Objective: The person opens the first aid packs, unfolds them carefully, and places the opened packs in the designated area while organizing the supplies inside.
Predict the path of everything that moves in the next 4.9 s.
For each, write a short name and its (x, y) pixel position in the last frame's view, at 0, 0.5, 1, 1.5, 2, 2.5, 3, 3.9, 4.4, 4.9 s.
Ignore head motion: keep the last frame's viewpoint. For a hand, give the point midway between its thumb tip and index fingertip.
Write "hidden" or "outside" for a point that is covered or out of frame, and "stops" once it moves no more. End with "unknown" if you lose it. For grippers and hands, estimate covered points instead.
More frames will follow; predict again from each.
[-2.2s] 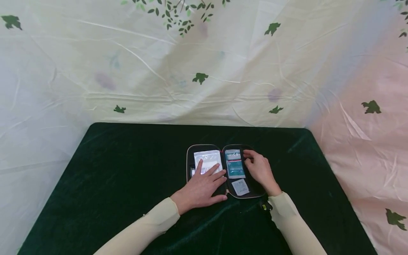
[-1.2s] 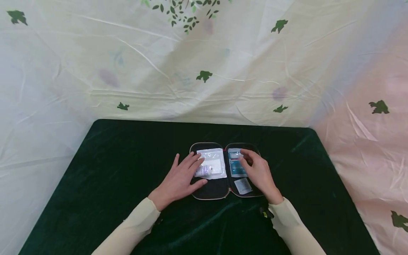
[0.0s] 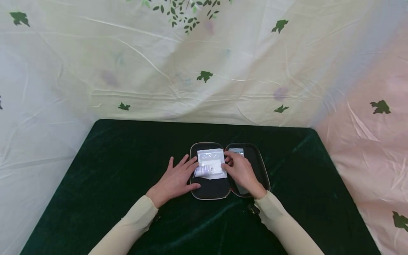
white gauze packet: (212, 163) (212, 162) (224, 159) (235, 158) (241, 160) stops
right hand: (223, 159) (225, 156) (239, 153) (250, 152) (256, 154) (254, 155) (237, 159) (216, 178) (215, 180) (214, 181)

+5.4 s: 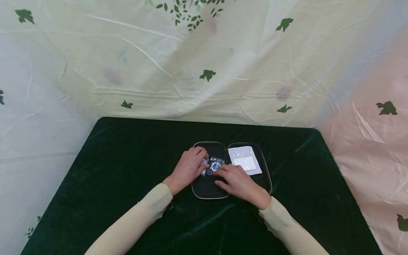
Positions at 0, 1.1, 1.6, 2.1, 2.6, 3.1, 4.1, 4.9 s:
small wrapped bandage roll: (204, 166) (205, 168) (203, 170) (203, 171) (202, 180) (202, 186) stops
left hand: (209, 163) (208, 164) (208, 181) (208, 184) (207, 187) (205, 186) (207, 184) (210, 183)
right hand: (214, 180) (213, 180) (213, 177) (213, 177) (213, 178) (212, 177) (216, 164) (214, 167)

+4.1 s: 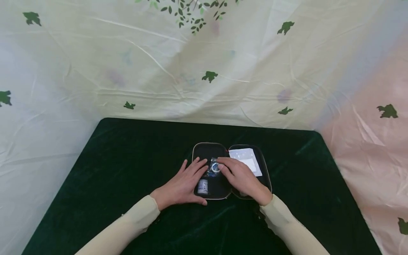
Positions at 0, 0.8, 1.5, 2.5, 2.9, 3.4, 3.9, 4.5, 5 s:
tape roll in clear wrapper: (215, 168) (216, 170) (219, 171) (219, 181) (218, 185) stops
left hand: (208, 184) (211, 184) (215, 183) (221, 186) (221, 187) (222, 189) (212, 171) (205, 155) (204, 158)
right hand: (217, 165) (215, 167) (221, 163) (226, 164) (226, 165) (238, 156) (245, 161) (243, 169) (245, 169)

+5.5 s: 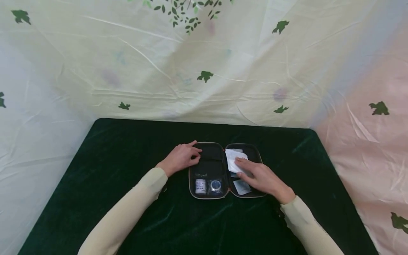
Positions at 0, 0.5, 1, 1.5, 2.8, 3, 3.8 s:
white gauze packet: (237, 162) (225, 166) (216, 170) (209, 174) (207, 163) stops
right hand: (237, 167) (225, 172) (216, 177) (210, 181) (205, 172) stops

